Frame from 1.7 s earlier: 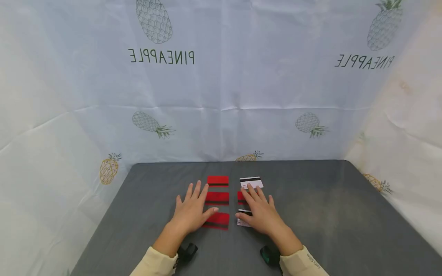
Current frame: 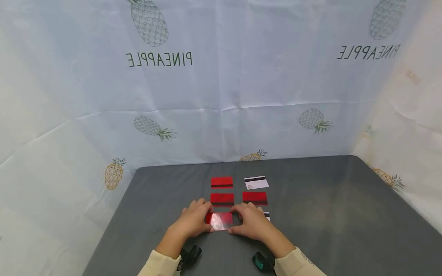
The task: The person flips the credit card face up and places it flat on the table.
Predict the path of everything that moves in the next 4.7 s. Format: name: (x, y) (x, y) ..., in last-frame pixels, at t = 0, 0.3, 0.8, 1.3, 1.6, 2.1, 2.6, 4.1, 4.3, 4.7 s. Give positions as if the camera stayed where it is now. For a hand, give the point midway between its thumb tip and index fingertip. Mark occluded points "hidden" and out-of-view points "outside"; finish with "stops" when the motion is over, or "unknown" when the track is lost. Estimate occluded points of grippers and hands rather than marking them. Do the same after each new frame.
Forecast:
red VIP card: (220, 222) (220, 221) (220, 220) (221, 214) (222, 208) (222, 207) (226, 209) stops
left hand: (212, 226) (212, 226) (212, 226) (216, 219) (215, 210) (215, 209) (221, 209) (227, 217) stops
right hand: (229, 224) (229, 224) (227, 219) (230, 215) (231, 211) (229, 212) (224, 214) (228, 209) stops

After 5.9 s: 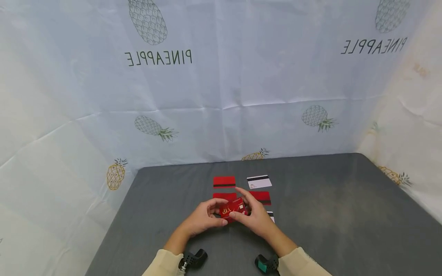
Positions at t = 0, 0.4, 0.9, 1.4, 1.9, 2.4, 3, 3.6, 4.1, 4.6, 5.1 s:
red VIP card: (232, 210) (237, 233) (237, 233) (235, 232) (221, 221) (221, 220) (212, 217) stops
white patterned card: (271, 216) (271, 216) (271, 216) (271, 216) (271, 216) (261, 219) (261, 221) (261, 217) (263, 215) (267, 215) (267, 214)
left hand: (227, 214) (228, 216) (232, 233) (231, 231) (217, 223) (216, 220) (250, 222) (253, 223) (256, 218) (263, 217) (265, 216)
right hand: (232, 202) (232, 211) (233, 215) (232, 217) (229, 223) (271, 224) (273, 224) (270, 220) (270, 220) (264, 218) (265, 218)

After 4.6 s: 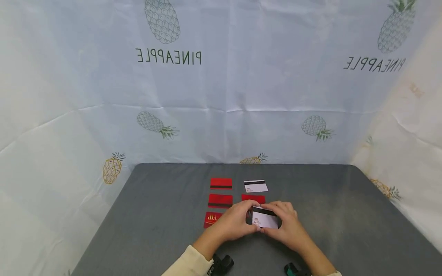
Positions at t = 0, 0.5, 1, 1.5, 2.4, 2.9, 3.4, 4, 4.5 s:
left hand: (261, 220) (263, 219) (263, 223) (258, 223) (249, 222) (249, 222) (250, 222) (249, 220) (217, 198)

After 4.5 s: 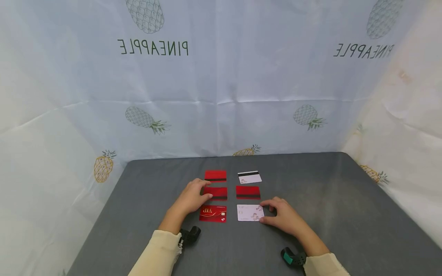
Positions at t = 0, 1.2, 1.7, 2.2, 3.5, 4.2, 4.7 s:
white patterned card: (251, 212) (240, 215) stops
red VIP card: (215, 193) (215, 194) (215, 194) (215, 193) (222, 187) (221, 187) (217, 188)
right hand: (261, 215) (222, 195) (221, 196) (220, 194) (218, 189) stops

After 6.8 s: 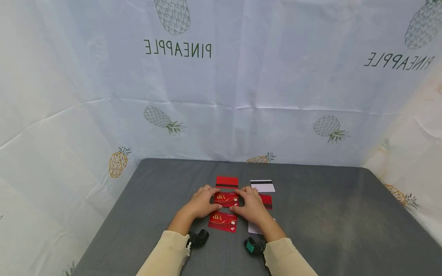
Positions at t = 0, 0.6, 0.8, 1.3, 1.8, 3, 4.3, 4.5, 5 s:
left hand: (221, 201) (221, 200) (221, 200) (220, 201) (219, 202) (220, 201) (252, 205) stops
right hand: (232, 201) (232, 201) (232, 200) (233, 198) (258, 198) (269, 205) stops

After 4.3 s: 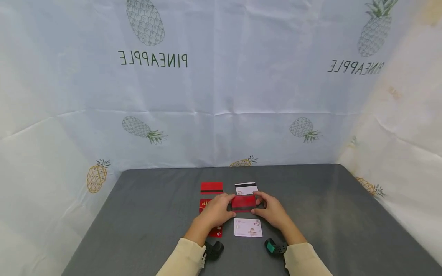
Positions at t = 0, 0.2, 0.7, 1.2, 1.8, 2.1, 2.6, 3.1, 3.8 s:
left hand: (236, 208) (235, 207) (235, 206) (236, 205) (245, 208) (246, 208) (244, 205) (244, 210) (243, 211)
right hand: (253, 204) (253, 204) (252, 204) (252, 202) (246, 206) (245, 206) (247, 202) (250, 198) (250, 196)

